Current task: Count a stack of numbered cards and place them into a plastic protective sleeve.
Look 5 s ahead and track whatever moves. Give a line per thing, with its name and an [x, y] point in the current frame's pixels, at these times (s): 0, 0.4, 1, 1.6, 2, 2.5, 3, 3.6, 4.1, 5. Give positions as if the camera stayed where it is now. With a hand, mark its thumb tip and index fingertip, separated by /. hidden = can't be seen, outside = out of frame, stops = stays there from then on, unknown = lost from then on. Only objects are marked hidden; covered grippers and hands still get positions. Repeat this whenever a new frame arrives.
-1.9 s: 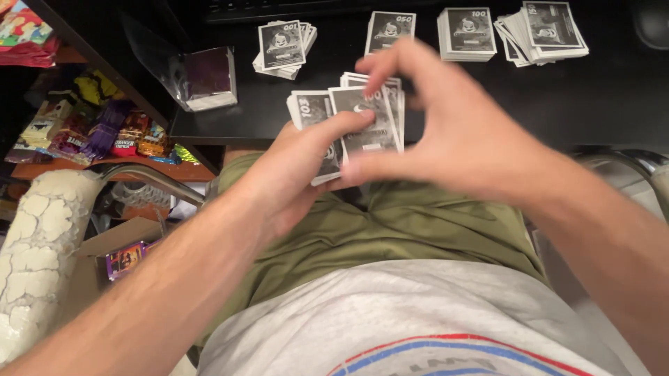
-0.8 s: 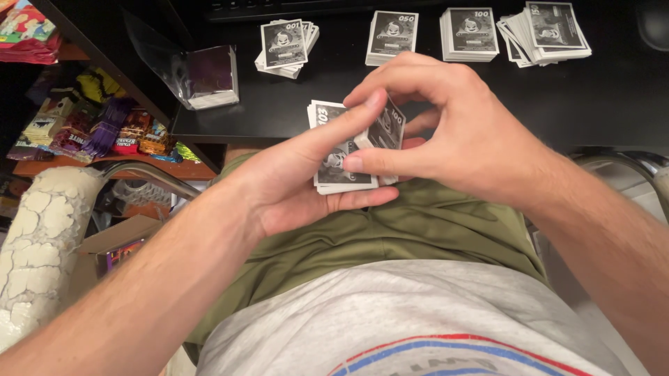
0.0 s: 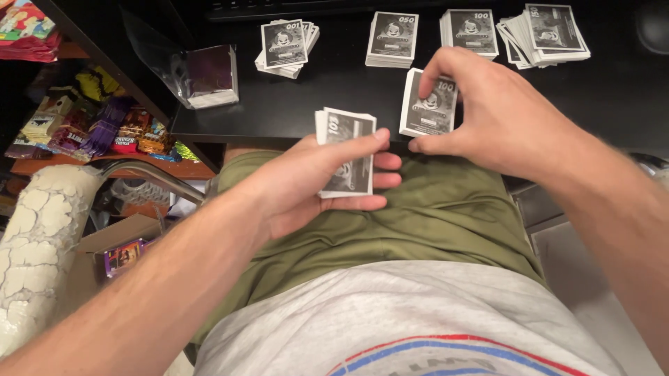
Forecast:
card stack with 100 on top: [430, 103] [416, 109] stops
stack of numbered cards: [347, 153] [356, 159] [346, 146] [351, 140] [346, 116] [340, 119] [359, 125] [350, 124] [360, 125] [360, 128]
loose bunch of numbered cards: hidden hidden hidden hidden hidden [390, 121] [426, 109] [409, 124] [423, 123] [461, 80]
left hand: [390, 135]/[395, 143] [399, 140]/[404, 149] [366, 134]/[379, 149] [370, 129]/[377, 134] [383, 111]/[382, 93] [391, 117]/[388, 99] [395, 124]/[392, 103] [397, 123]/[395, 103] [397, 122]/[391, 106] [388, 121]/[389, 104]
right hand: [415, 147]/[429, 100] [409, 149]/[410, 107] [326, 203]/[301, 90] [326, 206]/[311, 47] [365, 82]/[341, 110] [363, 86]/[351, 111] [379, 70]/[371, 92] [361, 87]/[360, 121] [363, 89]/[360, 124] [441, 47]/[413, 38]

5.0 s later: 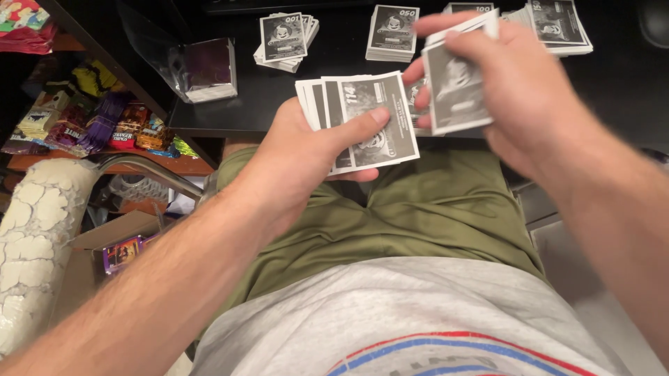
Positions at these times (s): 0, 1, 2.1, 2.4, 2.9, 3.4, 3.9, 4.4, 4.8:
stack of numbered cards: [359, 122] [356, 116] [337, 106] [358, 108] [360, 113] [355, 114] [361, 119] [357, 115] [345, 112]
loose bunch of numbered cards: [461, 74] [461, 70] [426, 91] [468, 68] [461, 74] [457, 78] [464, 70] [450, 84] [430, 88]
left hand: [387, 115]/[388, 98] [383, 103]/[389, 90] [374, 89]/[380, 83] [378, 100]/[377, 90] [389, 109]/[395, 89] [385, 110]/[384, 91] [394, 116]/[398, 98] [383, 108]/[387, 92] [373, 98]/[381, 89]
right hand: [441, 40]/[413, 31] [440, 41]/[420, 29] [392, 69]/[389, 62] [454, 41]/[423, 17] [444, 57]/[417, 30] [439, 58]/[410, 38] [448, 45]/[420, 29] [431, 65]/[402, 41] [404, 74]/[385, 45]

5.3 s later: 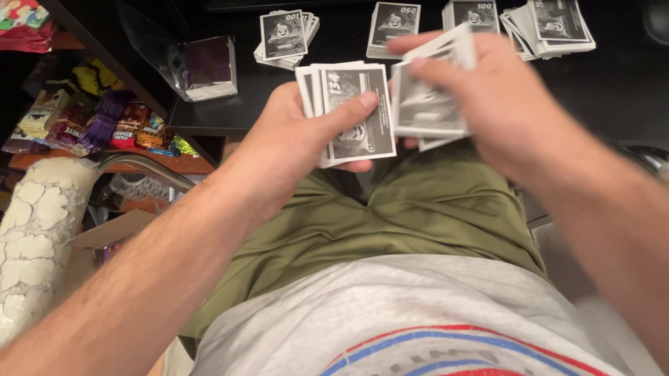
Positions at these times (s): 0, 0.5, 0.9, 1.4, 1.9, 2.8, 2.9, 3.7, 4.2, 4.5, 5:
stack of numbered cards: [348, 113] [344, 109] [344, 112] [350, 113] [345, 108] [351, 111] [350, 110] [348, 112] [361, 122] [345, 112] [351, 105]
loose bunch of numbered cards: [435, 90] [441, 80] [421, 108] [417, 118] [416, 109] [445, 97] [426, 119] [452, 83] [446, 92] [438, 99] [444, 77]
left hand: [375, 100]/[381, 92] [372, 101]/[375, 87] [375, 97]/[384, 99] [385, 106]/[387, 93] [379, 101]/[369, 95] [380, 104]/[380, 102] [385, 104]/[380, 96] [373, 97]/[377, 98] [383, 104]/[386, 108] [379, 99]/[388, 95] [381, 97]/[374, 91]
right hand: [406, 66]/[387, 50] [423, 62]/[401, 36] [382, 80]/[365, 68] [373, 80]/[358, 81] [383, 68]/[361, 64] [424, 47]/[385, 57] [374, 69]/[373, 102] [444, 56]/[407, 37] [416, 52]/[387, 51] [404, 71]/[386, 63] [438, 34]/[406, 26]

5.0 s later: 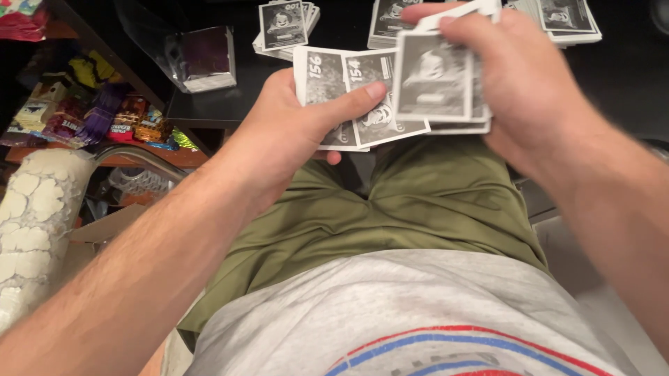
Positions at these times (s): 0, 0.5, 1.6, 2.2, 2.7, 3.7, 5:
loose bunch of numbered cards: [445, 71] [431, 91] [438, 88] [429, 101] [422, 109] [420, 115] [436, 84]
left hand: [381, 90]/[374, 85] [373, 90]/[388, 99] [372, 91]/[378, 94] [364, 84]/[375, 89] [377, 93]/[379, 90] [384, 100]/[371, 107] [361, 87]/[366, 85]
right hand: [439, 26]/[406, 18] [400, 57]/[379, 52] [409, 60]/[391, 46] [389, 64]/[373, 66] [372, 71]/[367, 88] [374, 64]/[370, 102] [424, 57]/[398, 41]

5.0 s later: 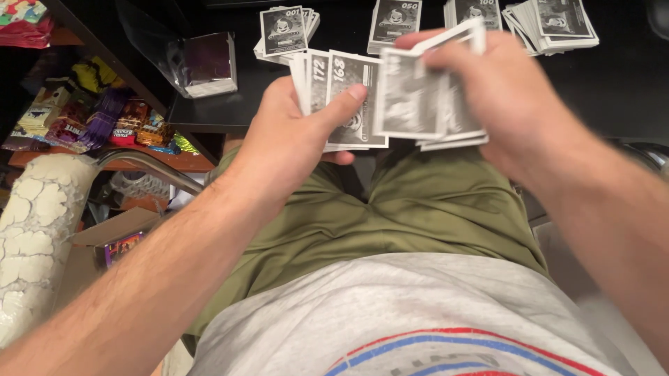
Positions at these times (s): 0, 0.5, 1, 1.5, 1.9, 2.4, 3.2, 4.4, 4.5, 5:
stack of numbered cards: [340, 100] [334, 103] [342, 108] [347, 107] [348, 109] [348, 109] [349, 107] [355, 113] stops
loose bunch of numbered cards: [436, 88] [420, 100] [422, 109] [424, 112] [450, 79] [428, 107] [441, 87] [458, 75] stops
left hand: [361, 90]/[367, 88] [360, 83]/[374, 83] [381, 95]/[382, 93] [384, 106]/[358, 96] [372, 98]/[370, 96] [376, 96]/[380, 99] [372, 96]/[374, 101] [378, 101]/[383, 101] stops
right hand: [424, 61]/[398, 45] [391, 70]/[376, 58] [376, 73]/[369, 82] [375, 63]/[371, 100] [439, 45]/[407, 35] [381, 76]/[370, 75] [423, 60]/[398, 49] [440, 42]/[411, 34] [448, 35]/[409, 37] [451, 43]/[409, 39]

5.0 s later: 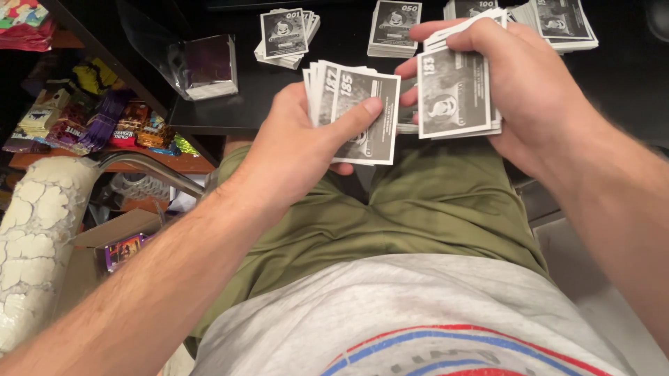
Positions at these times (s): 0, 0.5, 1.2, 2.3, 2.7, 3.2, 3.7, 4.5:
stack of numbered cards: [354, 113] [353, 110] [353, 111] [350, 109] [350, 109] [344, 110] [348, 103] [341, 107]
loose bunch of numbered cards: [460, 79] [458, 81] [428, 115] [419, 117] [446, 89] [427, 100] [455, 85] [427, 100]
left hand: [379, 102]/[378, 103] [376, 99]/[368, 101] [385, 101]/[364, 95] [382, 95]/[364, 93] [374, 95]/[362, 94] [370, 98]/[371, 97] [350, 86]/[359, 80] [368, 91]/[366, 72]
right hand: [449, 44]/[408, 39] [444, 48]/[404, 45] [373, 68]/[368, 94] [372, 72]/[360, 94] [434, 41]/[397, 47] [402, 74]/[379, 63] [440, 55]/[400, 45] [395, 76]/[377, 58]

